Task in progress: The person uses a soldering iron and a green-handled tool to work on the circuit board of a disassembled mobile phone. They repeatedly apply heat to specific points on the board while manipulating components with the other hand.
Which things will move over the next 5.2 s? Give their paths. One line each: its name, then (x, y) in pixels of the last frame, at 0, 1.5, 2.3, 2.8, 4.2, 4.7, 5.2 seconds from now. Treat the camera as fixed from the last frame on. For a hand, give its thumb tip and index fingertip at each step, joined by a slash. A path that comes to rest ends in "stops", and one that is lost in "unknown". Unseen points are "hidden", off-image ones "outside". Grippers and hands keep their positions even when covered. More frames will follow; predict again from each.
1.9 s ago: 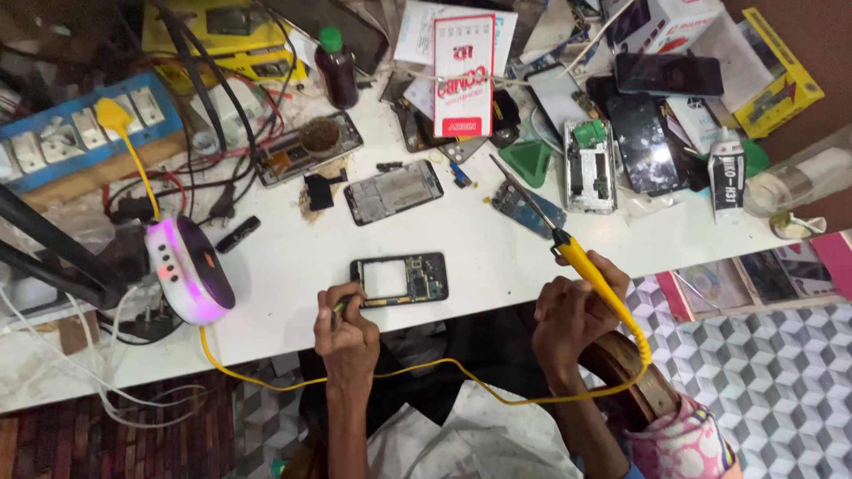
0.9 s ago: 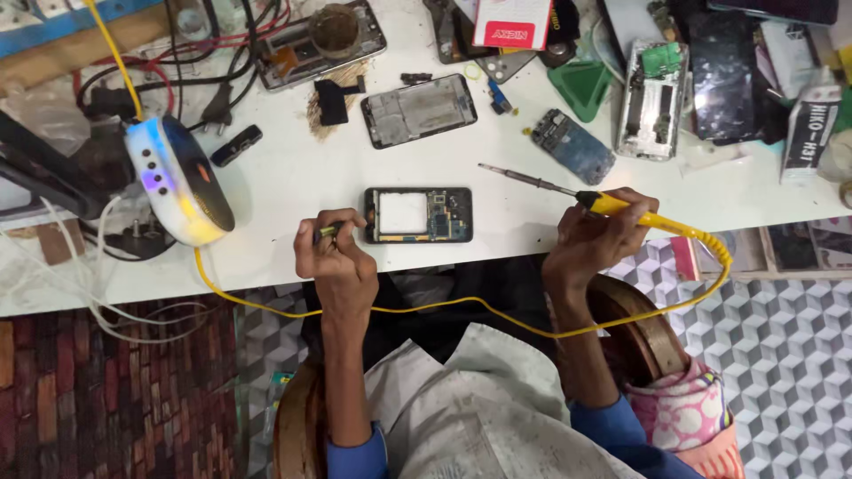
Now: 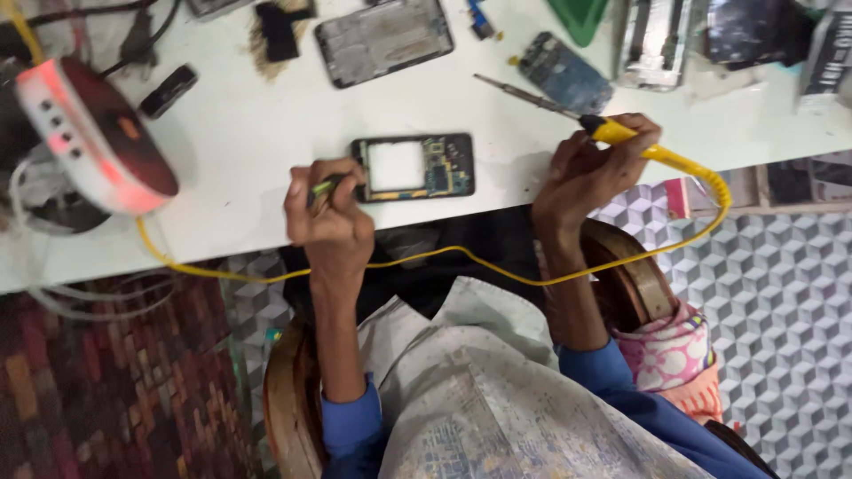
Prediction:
yellow soldering iron: (607, 130) (606, 156) (610, 159) (605, 161) (602, 164) (602, 157) (614, 136)
green-handled tool: (324, 189) (445, 196) (424, 221) (360, 222) (302, 216) (303, 220) (308, 229)
opened black phone with exposed circuit board: (413, 166) (424, 170) (416, 179) stops
left hand: (340, 174)/(300, 182) (459, 196)/(461, 190) (425, 213)/(426, 224) (370, 207)/(343, 218) (320, 203)/(274, 206) (323, 203)/(278, 215) (325, 203)/(282, 226)
right hand: (655, 142)/(619, 127) (655, 172)/(626, 156) (655, 171)/(627, 158) (651, 172)/(622, 161) (646, 174)/(620, 160) (651, 169)/(618, 153) (668, 138)/(623, 126)

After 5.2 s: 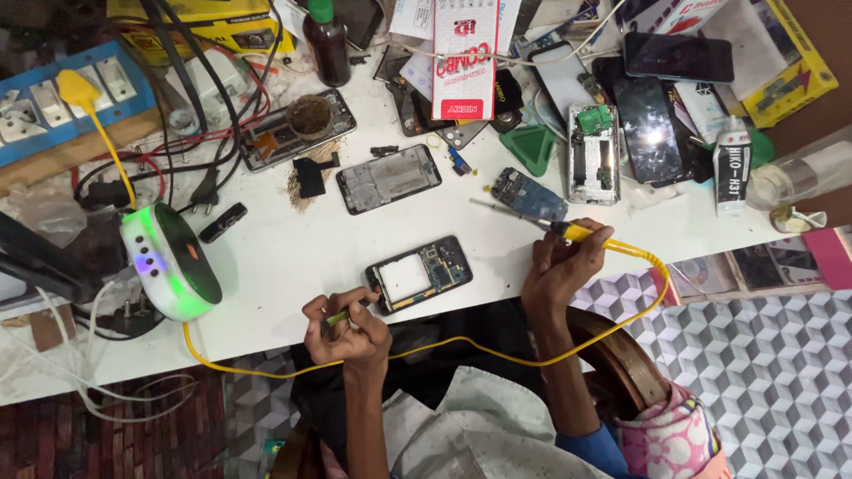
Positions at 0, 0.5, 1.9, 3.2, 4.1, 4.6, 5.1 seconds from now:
green-handled tool: (338, 318) (340, 321) (339, 314) (319, 325) (338, 306) (322, 273) (330, 291)
left hand: (350, 297)/(320, 315) (351, 296)/(325, 316) (359, 285)/(325, 311) (337, 303)/(293, 310) (361, 288)/(342, 290) (341, 262)/(296, 253) (352, 276)/(316, 278)

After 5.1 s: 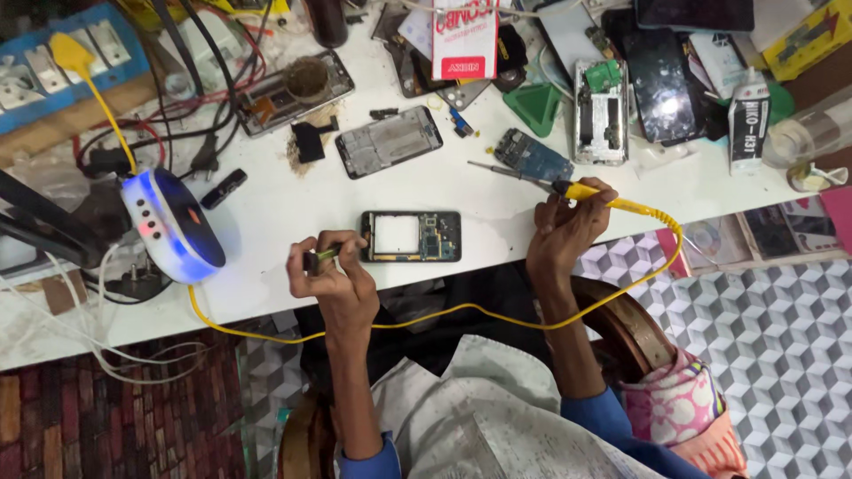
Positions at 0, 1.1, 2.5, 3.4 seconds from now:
yellow soldering iron: (576, 190) (561, 196) (521, 213) (486, 237)
green-handled tool: (326, 254) (408, 268) (332, 279) (338, 290)
left hand: (349, 241)/(310, 240) (422, 255)/(396, 258) (347, 266)/(303, 270) (352, 277)/(321, 281)
right hand: (617, 196)/(585, 185) (597, 190)/(567, 189) (555, 196)/(532, 202) (483, 217)/(488, 227)

